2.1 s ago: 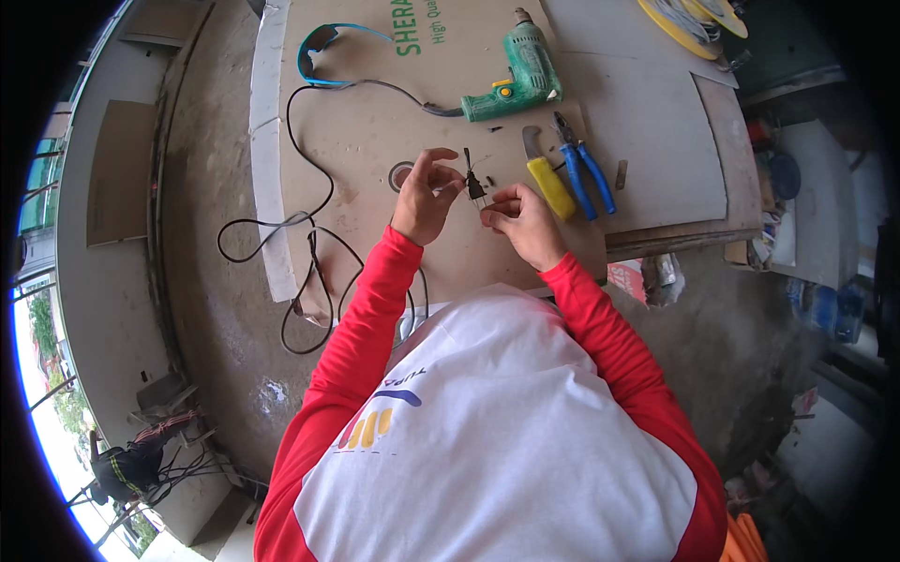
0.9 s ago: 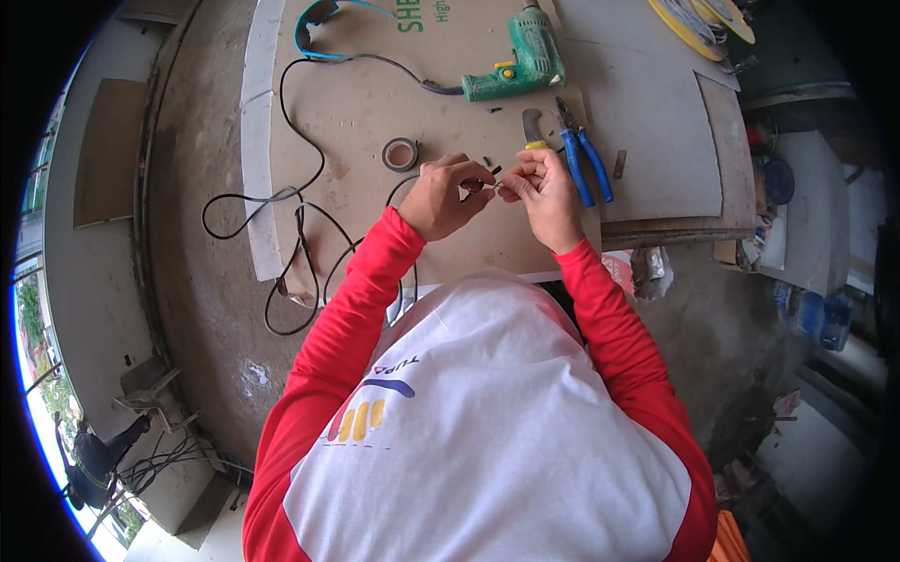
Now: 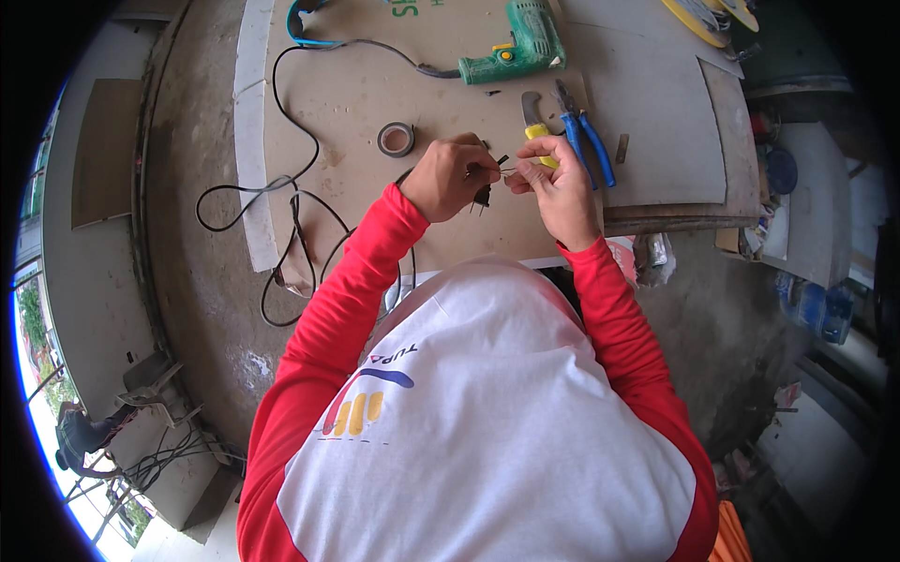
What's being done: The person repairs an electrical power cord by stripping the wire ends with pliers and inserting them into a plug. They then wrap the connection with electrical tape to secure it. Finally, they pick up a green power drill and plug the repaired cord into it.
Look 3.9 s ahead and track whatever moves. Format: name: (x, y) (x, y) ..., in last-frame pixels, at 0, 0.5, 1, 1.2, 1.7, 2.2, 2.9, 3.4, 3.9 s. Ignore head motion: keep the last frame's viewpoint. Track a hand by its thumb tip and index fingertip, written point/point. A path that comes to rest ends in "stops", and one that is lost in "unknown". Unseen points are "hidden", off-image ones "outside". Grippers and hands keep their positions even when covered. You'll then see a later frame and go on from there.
right hand: (518, 165)/(527, 146) (508, 174)/(510, 161) (509, 168)/(511, 176) (520, 168)/(503, 184) (512, 184)/(512, 171) (509, 192)/(512, 161) (503, 175)/(506, 157) (507, 185)/(509, 154) (509, 176)/(508, 167)

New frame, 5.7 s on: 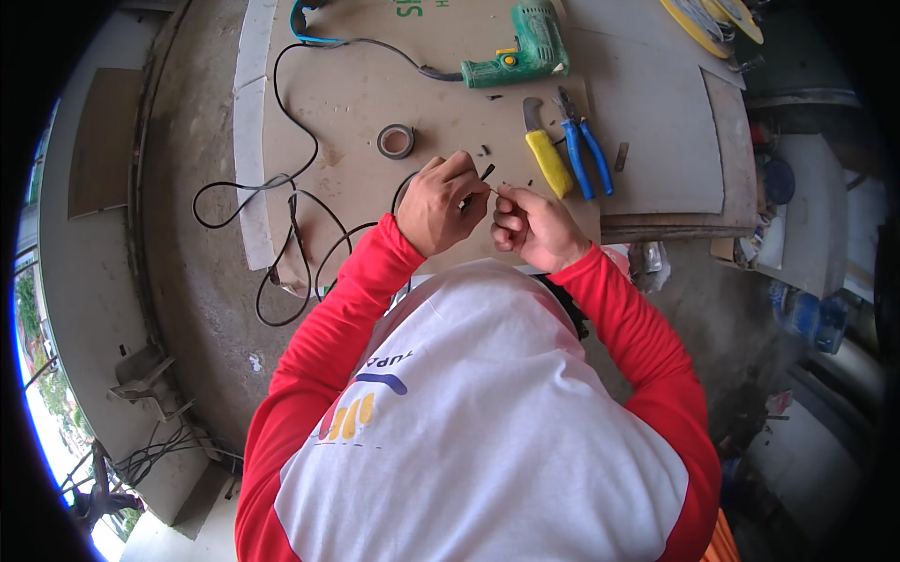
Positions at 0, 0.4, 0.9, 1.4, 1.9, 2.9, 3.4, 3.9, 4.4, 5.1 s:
black power cord with plug: (467, 204) (471, 214) (463, 202) (457, 200) (449, 192) (446, 185) (450, 188) (436, 164) (447, 161) (453, 167)
blue-handled pliers: (578, 135) (578, 135) (578, 135) (578, 135) (578, 135) (579, 167) (539, 170) (540, 215) (524, 193) (508, 190)
left hand: (479, 196)/(478, 192) (476, 192)/(472, 187) (475, 192)/(476, 188) (467, 192)/(471, 188) (461, 187)/(458, 184) (454, 157)/(452, 153) (458, 161)/(456, 156) (455, 166)/(461, 161) (469, 153)/(460, 149) (474, 161)/(466, 157)
right hand: (502, 193)/(504, 192) (496, 193)/(505, 182) (502, 191)/(510, 192) (492, 184)/(494, 200) (516, 158)/(529, 173) (576, 195)/(581, 184) (563, 199)/(568, 188) (561, 226)/(562, 232) (526, 232)/(521, 213) (506, 227)/(517, 226)

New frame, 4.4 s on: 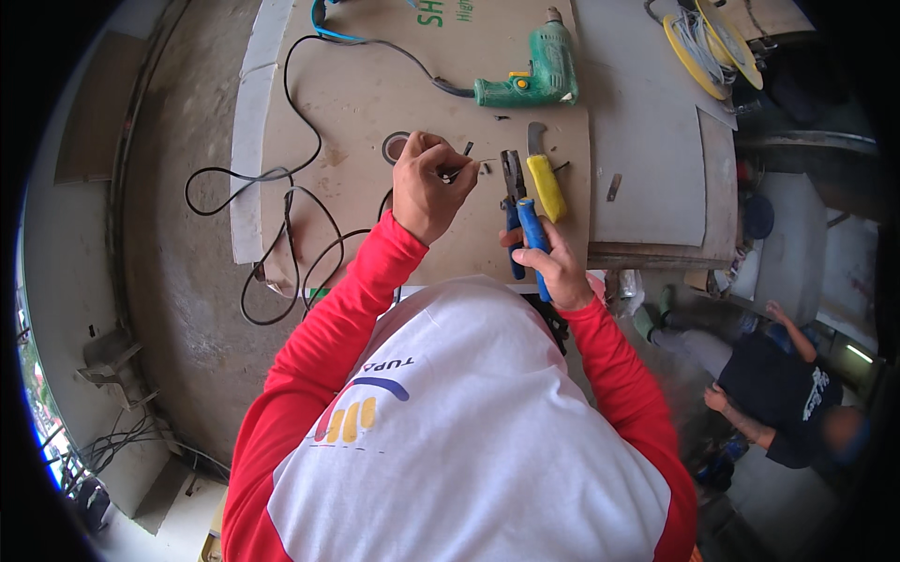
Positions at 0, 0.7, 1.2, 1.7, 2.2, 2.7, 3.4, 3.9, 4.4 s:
black power cord with plug: (451, 174) (457, 181) (461, 185) (430, 156) (444, 174) (438, 172) (443, 184) stops
blue-handled pliers: (522, 214) (506, 209) (506, 214) (554, 204) (543, 190) (535, 221) (539, 194) stops
left hand: (474, 169)/(465, 164) (478, 177)/(470, 173) (477, 180)/(476, 175) (452, 151)/(450, 145) (464, 174)/(468, 167) (458, 174)/(468, 169) (464, 175)/(467, 167) (463, 172)/(469, 163) (466, 172)/(471, 160)
right hand: (521, 252)/(516, 233) (501, 245)/(510, 245) (491, 243)/(502, 237) (556, 239)/(582, 228) (571, 222)/(580, 219) (559, 259)/(568, 250) (578, 231)/(584, 228) stops

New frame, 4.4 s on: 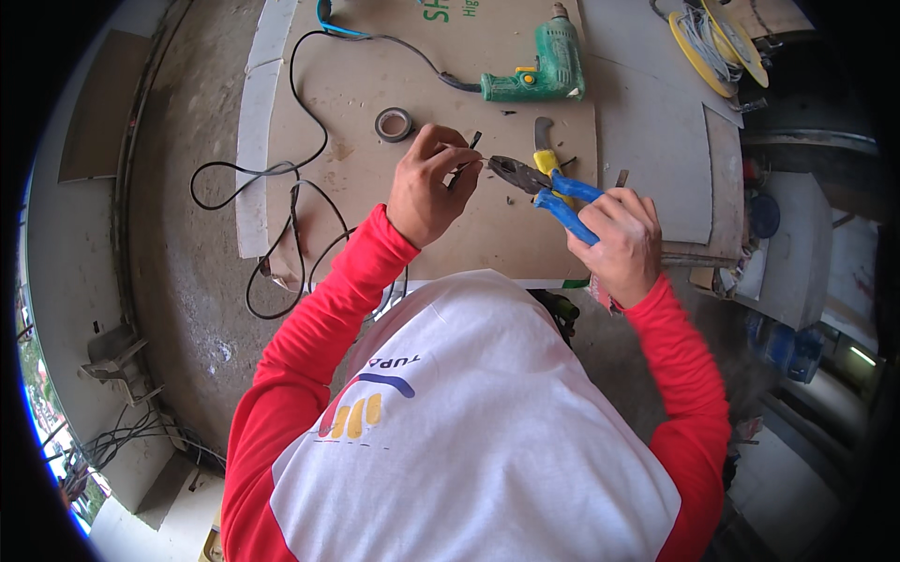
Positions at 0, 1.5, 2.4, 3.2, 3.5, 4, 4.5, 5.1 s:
black power cord with plug: (454, 177) (473, 204) (475, 211) (486, 191) (491, 209) (503, 215) (477, 209) (493, 209)
blue-handled pliers: (547, 188) (557, 203) (560, 210) (600, 182) stops
left hand: (473, 167)/(479, 155) (483, 184)/(492, 180) (487, 193)/(496, 189) (489, 169)/(496, 169) (495, 187)/(500, 189) (486, 191)/(497, 180) (485, 186)/(483, 190) (494, 174)/(493, 179)
right hand: (581, 228)/(587, 223) (596, 245)/(607, 242) (602, 253)/(608, 249) (590, 204)/(606, 210) (574, 191)/(593, 187) (504, 204)/(505, 199) (499, 184)/(506, 178) (501, 188)/(507, 181)

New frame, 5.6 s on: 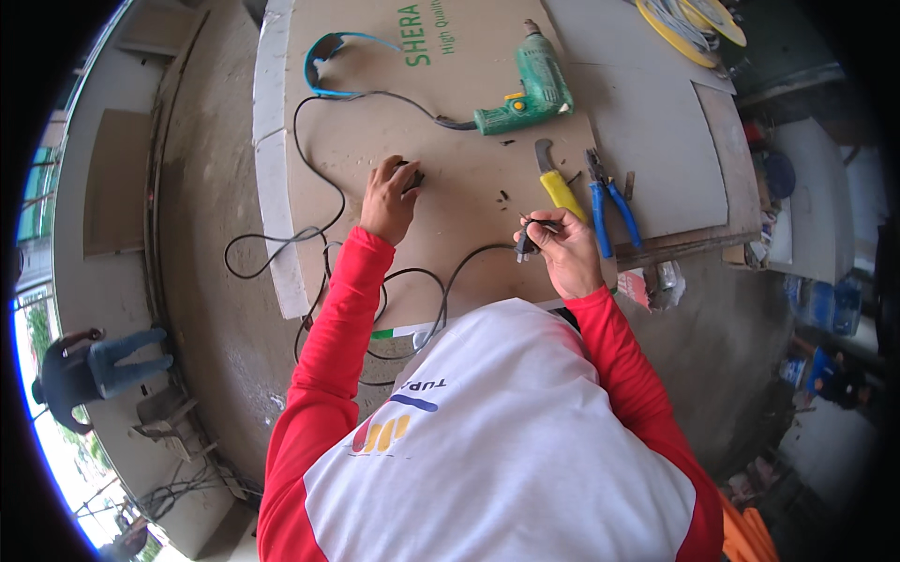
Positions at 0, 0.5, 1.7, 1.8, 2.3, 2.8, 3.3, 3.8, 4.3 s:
black power cord with plug: (527, 242) (519, 249) (523, 260) (523, 261) (522, 260) (519, 257) (526, 260) (532, 261) (536, 265)
roll of black electrical tape: (408, 176) (500, 231) (503, 234) (505, 233) (500, 247) (500, 230) (516, 215) (540, 200) (508, 205)
left hand: (420, 193)/(419, 161) (496, 252)/(492, 235) (503, 254)/(492, 215) (505, 253)/(498, 216) (502, 247)/(505, 235) (500, 242)/(503, 229) (508, 206)/(505, 185) (528, 204)/(531, 171) (515, 248)/(530, 226)
right hand: (531, 227)/(533, 217) (521, 236)/(525, 226) (520, 241)/(526, 238) (519, 242)/(526, 241) (518, 245)/(525, 239) (516, 238)/(516, 236) (513, 256)/(515, 251) (525, 241)/(539, 235) (526, 248)/(543, 233)

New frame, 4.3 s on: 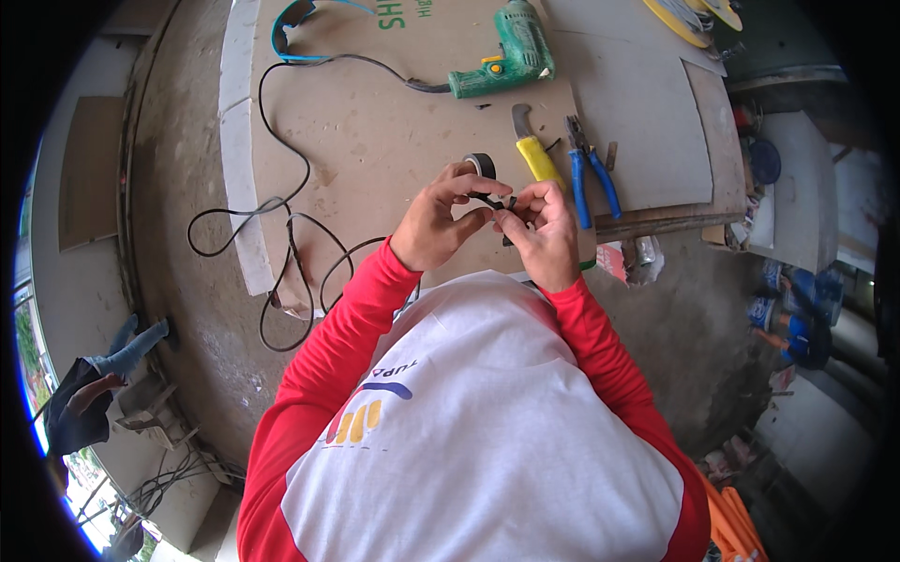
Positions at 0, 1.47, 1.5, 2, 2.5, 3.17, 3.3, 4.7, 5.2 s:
black power cord with plug: (510, 233) (493, 244) (494, 245) (498, 240) (513, 246) (504, 246) (510, 236) (496, 237) (503, 238)
roll of black electrical tape: (480, 169) (476, 178) (478, 179) (491, 190) (490, 229) (514, 199) (495, 216) (459, 230) (455, 225)
left hand: (487, 215)/(503, 192) (463, 213)/(483, 203) (465, 214)/(484, 204) (482, 218)/(492, 205) (484, 226)/(486, 193) (499, 210)/(502, 171) (486, 208)/(493, 187) (466, 229)/(460, 221) (471, 224)/(460, 218)
right hand: (500, 215)/(518, 200) (491, 239)/(508, 219) (492, 238)/(509, 219) (499, 231)/(509, 213) (510, 224)/(511, 220) (503, 223)/(506, 223) (513, 214)/(514, 209) (482, 214)/(482, 210) (487, 216)/(487, 213)

